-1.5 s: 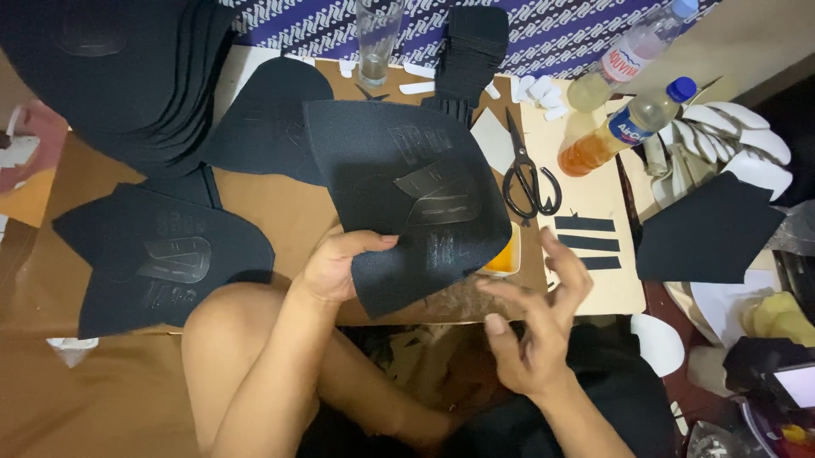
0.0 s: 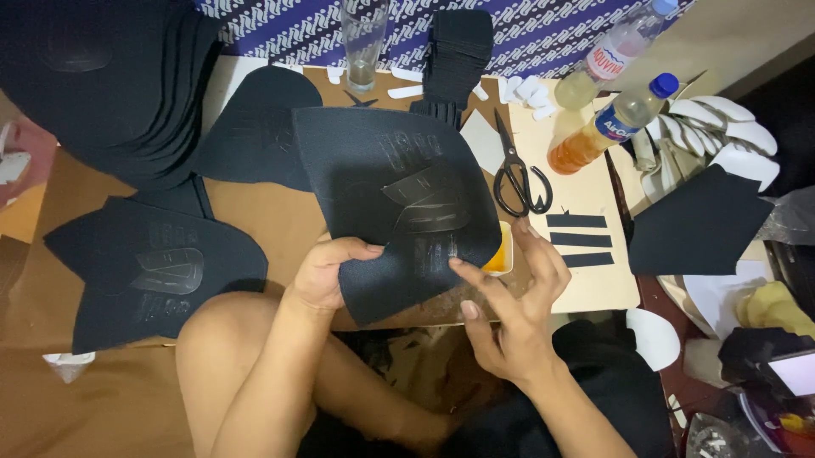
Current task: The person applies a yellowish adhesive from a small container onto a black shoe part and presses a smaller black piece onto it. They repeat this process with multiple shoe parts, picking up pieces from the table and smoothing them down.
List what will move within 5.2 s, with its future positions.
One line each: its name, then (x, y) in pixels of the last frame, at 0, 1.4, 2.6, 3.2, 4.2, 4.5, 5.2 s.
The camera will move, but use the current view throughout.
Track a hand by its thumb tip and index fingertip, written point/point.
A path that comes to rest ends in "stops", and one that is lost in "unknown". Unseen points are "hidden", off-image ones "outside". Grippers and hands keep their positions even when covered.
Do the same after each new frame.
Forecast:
black shoe upper panel with glossy patch: (405, 206) (405, 209) (408, 209) (466, 235) (69, 283) (103, 295) (160, 278)
left hand: (374, 251)/(385, 238) (361, 258)/(384, 221) (358, 258)/(382, 225) (406, 246)/(411, 206) (19, 289)/(9, 236) (55, 288)/(60, 244) outside
right hand: (470, 293)/(457, 263) (481, 293)/(467, 261) (620, 314)/(716, 305) (561, 239)/(628, 172) (544, 228)/(601, 168) (538, 233)/(598, 172) (545, 255)/(594, 191)

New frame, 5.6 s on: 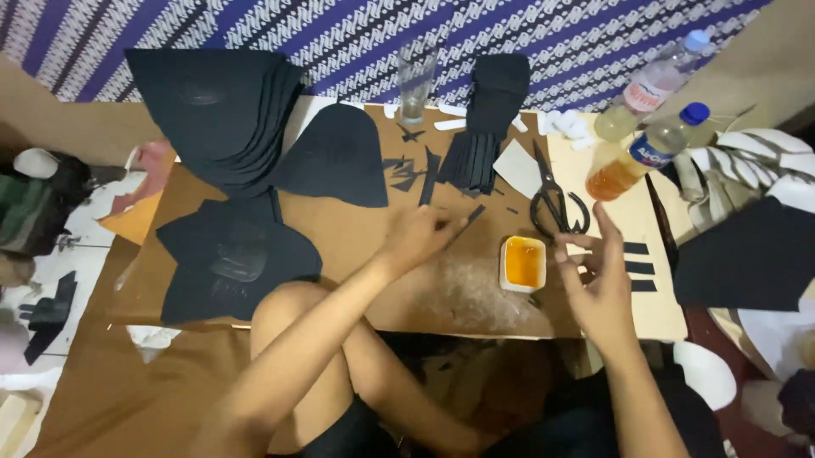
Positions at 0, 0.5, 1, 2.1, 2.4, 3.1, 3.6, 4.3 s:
black shoe upper panel with glossy patch: (199, 99) (199, 99) (195, 69) (370, 173) (405, 182) (443, 208) (446, 203) (465, 284)
left hand: (463, 224)/(460, 233) (222, 70)/(177, 72) (190, 53)/(143, 35) (319, 178)/(344, 146) (354, 188)/(378, 165) (387, 190)/(415, 181) (388, 192)/(413, 181) (418, 249)/(437, 242)
right hand: (565, 256)/(605, 205) (548, 262)/(566, 213) (554, 257)/(564, 216) (504, 278)/(518, 271) (517, 284)/(531, 288) (519, 279)/(535, 291) (576, 248)/(614, 204) (530, 257)/(582, 185)

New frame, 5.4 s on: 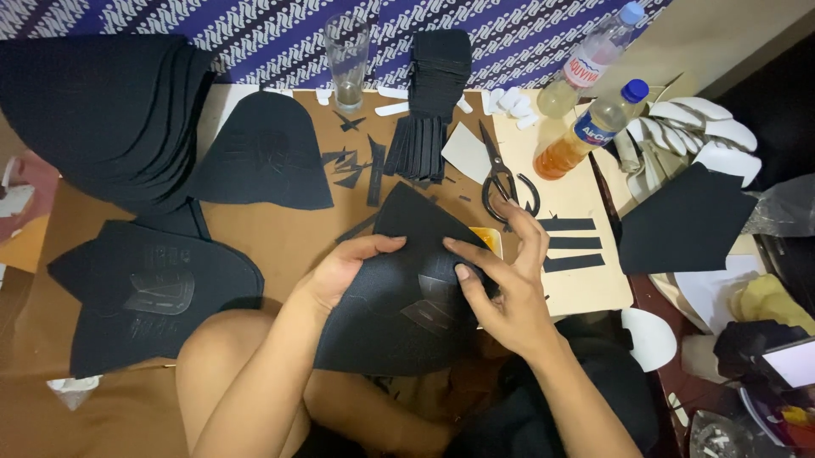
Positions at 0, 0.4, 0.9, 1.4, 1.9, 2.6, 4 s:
black shoe upper panel with glossy patch: (410, 290) (410, 290) (407, 287) (407, 286) (406, 287) (416, 259) (406, 222)
left hand: (386, 260)/(409, 251) (381, 253)/(399, 246) (374, 245)/(393, 237) (377, 252)/(395, 235) (383, 258)/(395, 236) (376, 206)/(395, 214) (393, 246)/(412, 214)
right hand: (464, 267)/(448, 245) (462, 266)/(444, 245) (455, 273)/(437, 261) (459, 274)/(436, 265) (458, 279)/(433, 268) (466, 291)/(474, 253) (438, 293)/(420, 251)

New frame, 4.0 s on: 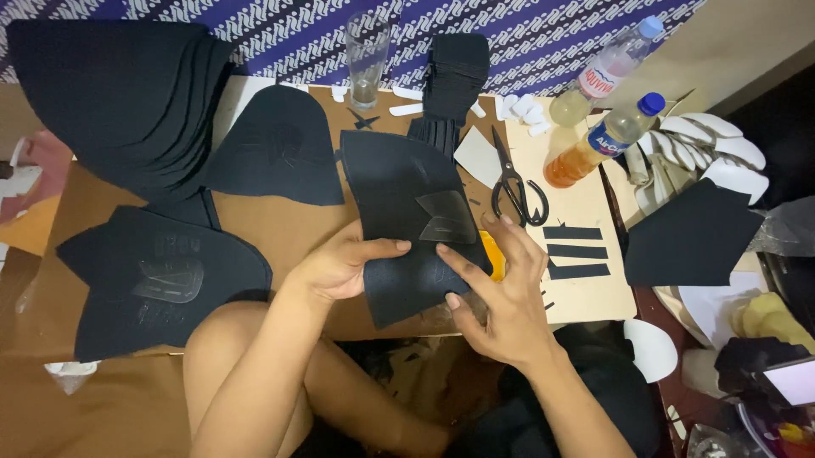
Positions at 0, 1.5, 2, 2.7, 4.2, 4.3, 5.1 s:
black shoe upper panel with glossy patch: (423, 223) (419, 228) (418, 226) (426, 256) (431, 283) (431, 284) (426, 289)
left hand: (408, 246)/(429, 215) (401, 247)/(421, 230) (400, 246)/(422, 234) (383, 270)/(402, 271) (381, 274)/(391, 273) (373, 278)/(381, 277) (378, 268)/(387, 271)
right hand: (452, 295)/(437, 252) (455, 304)/(431, 288) (460, 314)/(442, 302) (504, 305)/(501, 265) (496, 291)/(486, 245) (497, 287)/(489, 239) (501, 301)/(480, 246)

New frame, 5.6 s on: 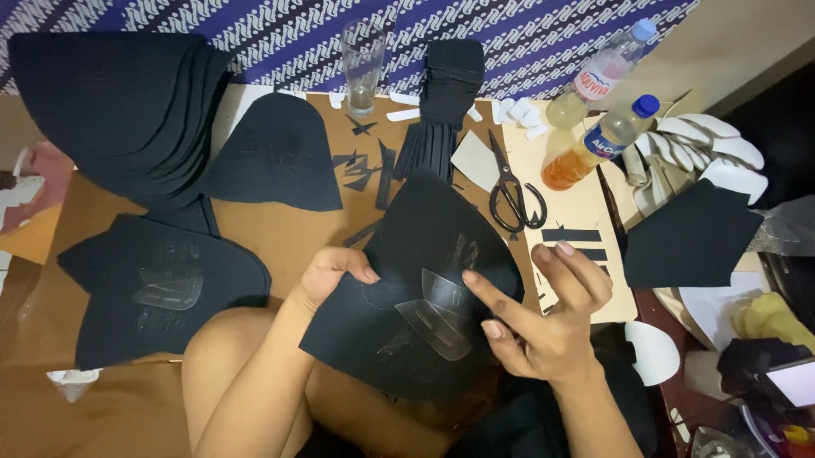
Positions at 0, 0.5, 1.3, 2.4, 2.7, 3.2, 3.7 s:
black shoe upper panel with glossy patch: (418, 298) (418, 301) (417, 298) (413, 299) (411, 298) (428, 261) (376, 172)
left hand: (374, 272)/(389, 273) (382, 265)/(402, 268) (370, 268)/(377, 270) (369, 270)/(379, 271) (360, 271)/(368, 271) (354, 212)/(389, 202) (345, 212)/(360, 189)
right hand: (492, 324)/(471, 276) (491, 319)/(478, 266) (504, 331)/(484, 254) (507, 333)/(470, 272) (575, 325)/(536, 288) (523, 265)/(599, 205) (517, 246)/(532, 215)

